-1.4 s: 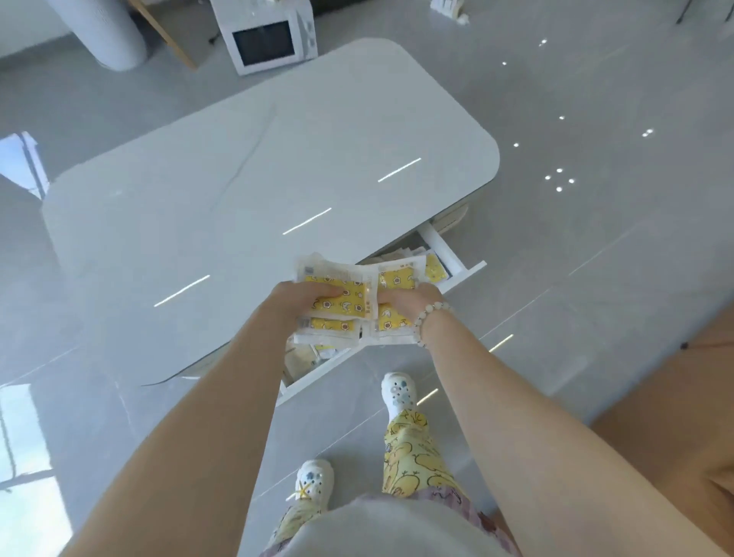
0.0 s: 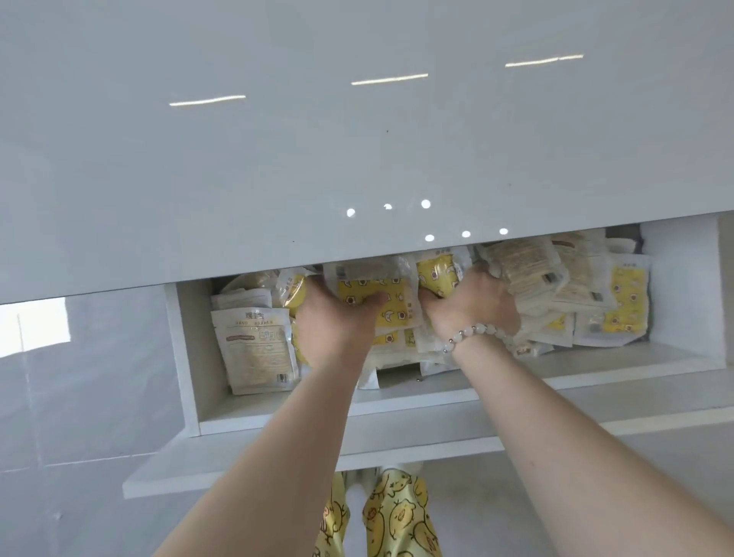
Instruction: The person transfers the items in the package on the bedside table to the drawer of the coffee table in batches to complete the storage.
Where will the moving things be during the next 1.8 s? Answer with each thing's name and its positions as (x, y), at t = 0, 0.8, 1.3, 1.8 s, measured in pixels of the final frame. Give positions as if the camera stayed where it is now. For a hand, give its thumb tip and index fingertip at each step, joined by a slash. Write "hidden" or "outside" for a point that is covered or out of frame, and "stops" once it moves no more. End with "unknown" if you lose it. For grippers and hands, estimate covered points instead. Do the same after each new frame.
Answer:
white coffee table drawer: (442, 368) (442, 368) (453, 355) (442, 274)
left hand: (384, 288)/(336, 283) (291, 462)/(282, 454) (351, 445)/(347, 440) (321, 356)/(334, 331)
right hand: (425, 281)/(471, 272) (566, 460)/(627, 447) (491, 396)/(506, 421) (513, 323)/(510, 300)

